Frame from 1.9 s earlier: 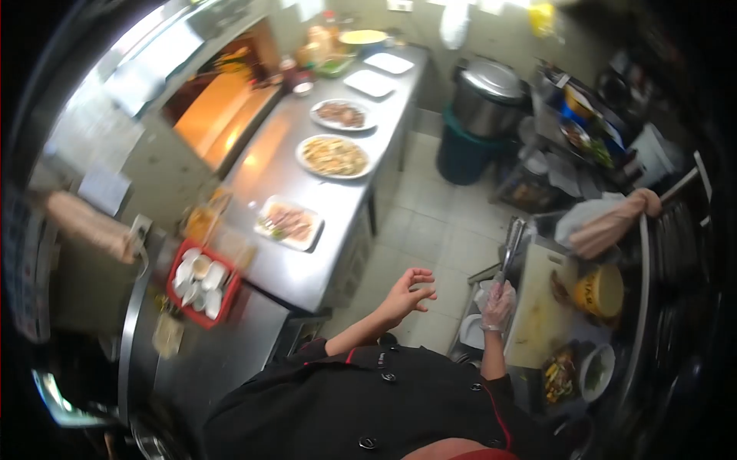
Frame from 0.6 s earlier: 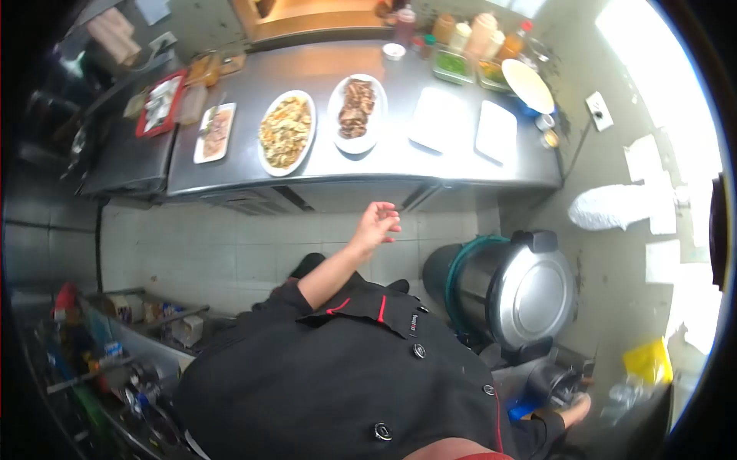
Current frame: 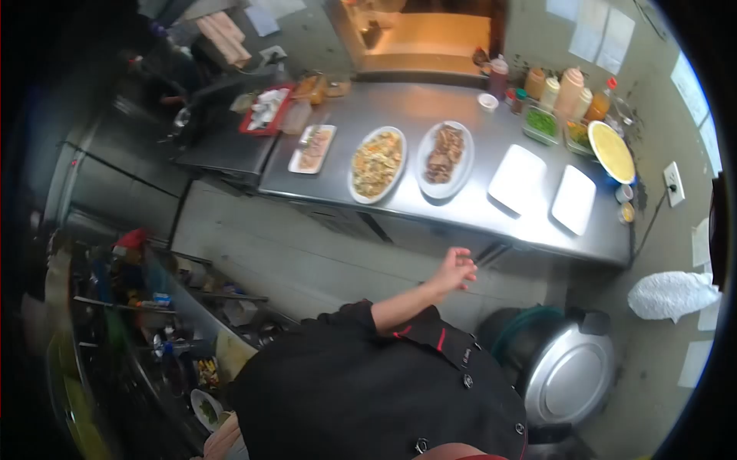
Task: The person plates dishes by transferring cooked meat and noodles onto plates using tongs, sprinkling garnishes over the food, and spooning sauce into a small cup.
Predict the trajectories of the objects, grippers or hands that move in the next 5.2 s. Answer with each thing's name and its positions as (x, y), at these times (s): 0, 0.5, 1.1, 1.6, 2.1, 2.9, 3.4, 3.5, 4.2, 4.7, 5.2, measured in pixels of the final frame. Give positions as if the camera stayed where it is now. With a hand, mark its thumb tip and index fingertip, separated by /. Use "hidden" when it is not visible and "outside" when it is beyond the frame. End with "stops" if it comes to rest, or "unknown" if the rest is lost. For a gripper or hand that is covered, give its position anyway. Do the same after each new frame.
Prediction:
left hand: (478, 267)/(469, 249) (428, 213)/(426, 209) (390, 227)/(388, 228) (406, 298)/(407, 298) (398, 296)/(401, 294) (417, 351)/(412, 363) (426, 361)/(420, 375) (420, 358)/(414, 372) (425, 353)/(416, 366) (414, 341)/(408, 350) (400, 321)/(388, 324)
right hand: (601, 444)/(594, 451) (506, 198)/(502, 192) (481, 137)/(477, 130) (532, 112)/(536, 109) (448, 126)/(449, 127) (347, 150)/(344, 157) (359, 153)/(359, 156) (357, 149)/(358, 152) (368, 138)/(365, 140) (404, 118)/(403, 119) (543, 106)/(545, 110)

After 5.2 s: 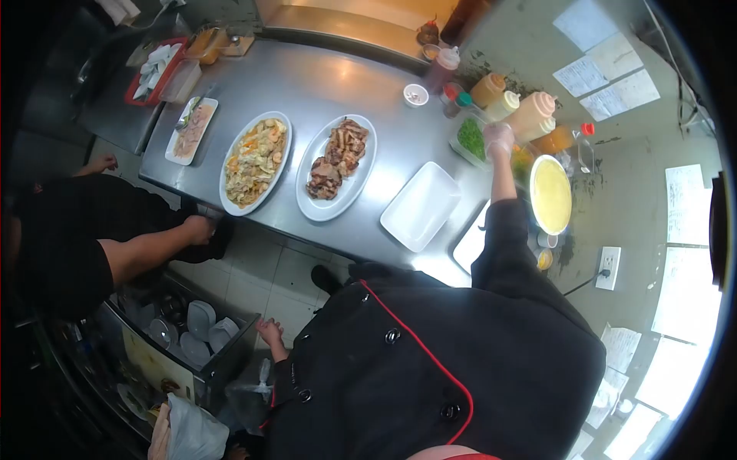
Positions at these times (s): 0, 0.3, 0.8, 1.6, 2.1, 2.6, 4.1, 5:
left hand: (281, 321)/(271, 321) (280, 318)/(271, 316) (277, 319)/(271, 315) (294, 324)/(286, 321) (303, 324)/(294, 321) (300, 332)/(293, 330) (325, 356)/(322, 353) (320, 356)/(319, 355)
right hand: (488, 125)/(490, 128) (520, 138)/(521, 140) (472, 136)/(477, 132) (477, 128)/(477, 122) (438, 161)/(438, 149) (474, 99)/(468, 93) (261, 136)/(259, 130) (249, 135)/(248, 136)

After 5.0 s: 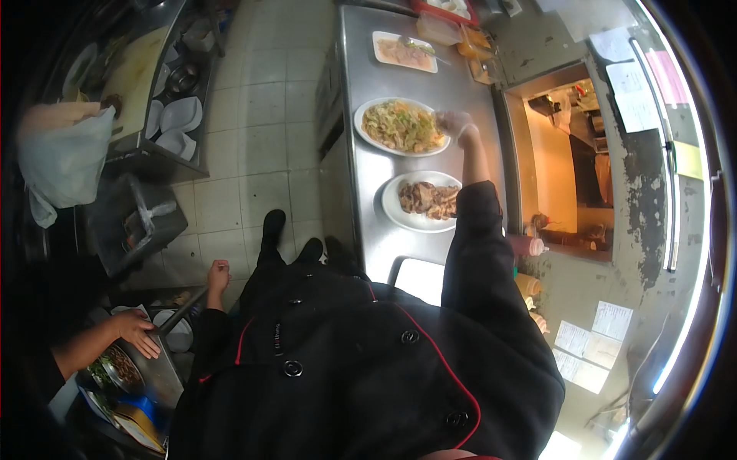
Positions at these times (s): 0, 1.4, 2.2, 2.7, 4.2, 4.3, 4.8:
left hand: (226, 264)/(226, 263) (230, 258)/(230, 257) (230, 259)/(229, 256) (230, 256)/(231, 252) (236, 255)/(234, 251) (237, 256)/(235, 252) (242, 247)/(242, 244)
right hand: (438, 120)/(436, 119) (433, 195)/(437, 195) (460, 195)/(467, 199) (453, 194)/(457, 197) (467, 197)/(471, 199) (473, 197)/(477, 199) (458, 204)/(467, 201)

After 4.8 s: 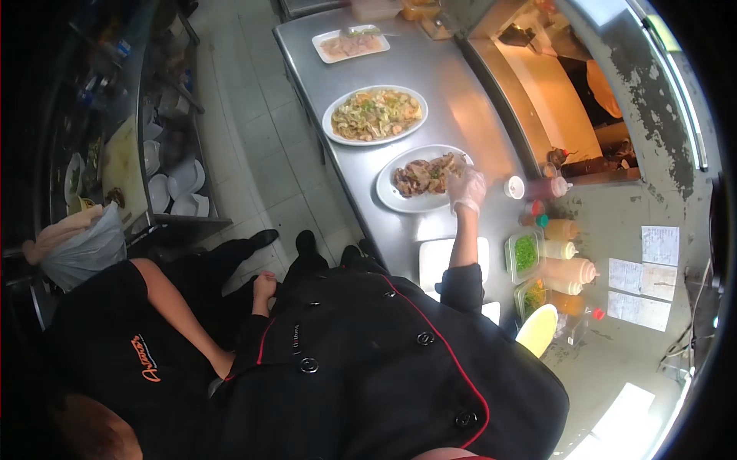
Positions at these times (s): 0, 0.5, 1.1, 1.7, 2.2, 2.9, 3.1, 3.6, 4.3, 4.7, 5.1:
small clear tub of golden fried garnish: (438, 26) (438, 26) (438, 26) (438, 26) (308, 85) (327, 92) (333, 97) (343, 96) (351, 115) (352, 120) (335, 109)
small metal spoon: (439, 24) (439, 24) hidden hidden (284, 23) (306, 24) (316, 21) (337, 34) (349, 55) (359, 59) (407, 86)
left hand: (271, 278)/(271, 275) (258, 225)/(257, 222) (235, 221)/(235, 223) (226, 134)/(224, 133) (267, 31)/(281, 39) (302, 34)/(312, 37) (312, 35)/(323, 40) (327, 37)/(335, 37) (334, 53)/(345, 60) (336, 56)/(345, 64) (320, 53)/(329, 61)
right hand: (450, 171)/(459, 165) (467, 146)/(471, 151) (440, 42)/(442, 44) (421, 29)/(425, 30) (313, 41)/(309, 37) (315, 38)/(319, 41) (325, 42)/(329, 44) (345, 58)/(346, 59) (356, 71)/(360, 73) (365, 78)/(366, 80) (417, 96)/(420, 104)

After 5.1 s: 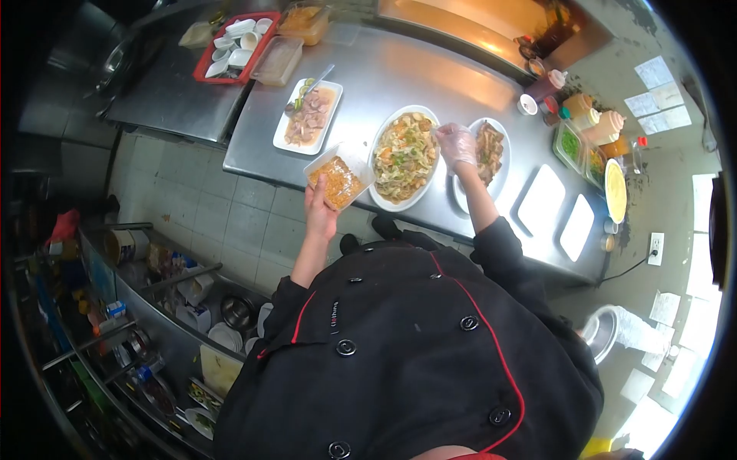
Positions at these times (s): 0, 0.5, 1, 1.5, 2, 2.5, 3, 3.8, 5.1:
small clear tub of golden fried garnish: (339, 178) (328, 183) (330, 180) (334, 179) (325, 180) (327, 176) (326, 176) (320, 177) (347, 167)
small metal spoon: (427, 135) (423, 134) (416, 164) (416, 156) (488, 148) (497, 177) (498, 164) (502, 171) (351, 164)
left hand: (318, 177)/(324, 170) (304, 184)/(313, 176) (308, 182)/(316, 174) (311, 179)/(319, 172) (304, 181)/(313, 173) (307, 176)/(317, 171) (306, 176)/(315, 170) (300, 177)/(309, 171) (327, 165)/(335, 156)
right hand: (434, 131)/(439, 133) (432, 132)/(439, 135) (422, 169)/(427, 168) (424, 165)/(428, 164) (493, 154)/(492, 156) (506, 181)/(507, 181) (507, 162)/(508, 163) (512, 177)/(511, 177) (366, 158)/(380, 156)

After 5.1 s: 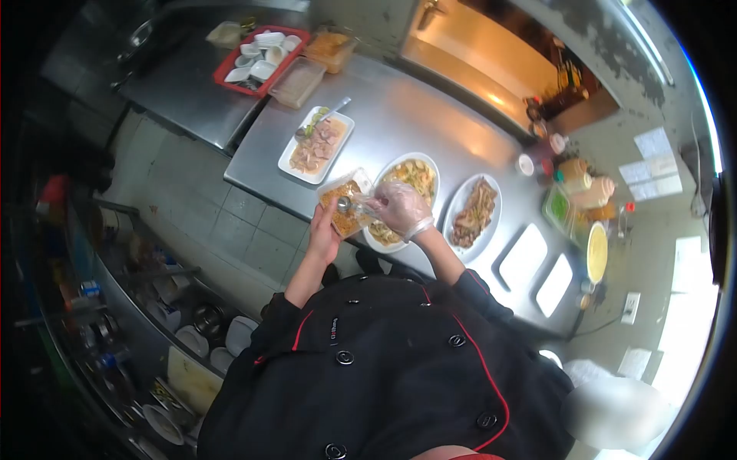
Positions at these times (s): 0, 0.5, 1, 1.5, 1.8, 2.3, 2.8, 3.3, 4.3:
small clear tub of golden fried garnish: (347, 205) (353, 182) (367, 74) stops
small metal spoon: (355, 206) (359, 178) (366, 110) (371, 65) (371, 65) (371, 65) hidden hidden hidden
metal sauce serving utensil: hidden hidden hidden (348, 43) (348, 43) (348, 43) (338, 39) (338, 35) (337, 26)
left hand: (330, 200)/(338, 193) (303, 212)/(317, 207) (274, 293)/(274, 293) (278, 289)/(276, 292) (255, 229)/(248, 227) (228, 249)/(227, 258) (221, 74)/(220, 73) (263, 37)/(260, 36) (264, 32)/(275, 27)
right hand: (370, 202)/(382, 202) (382, 179)/(386, 176) (375, 71)/(378, 75) (346, 205)/(351, 201) (295, 236)/(291, 222) (344, 97)/(347, 92) (347, 35)/(351, 35) (339, 41)/(342, 43) (342, 15)/(350, 17)

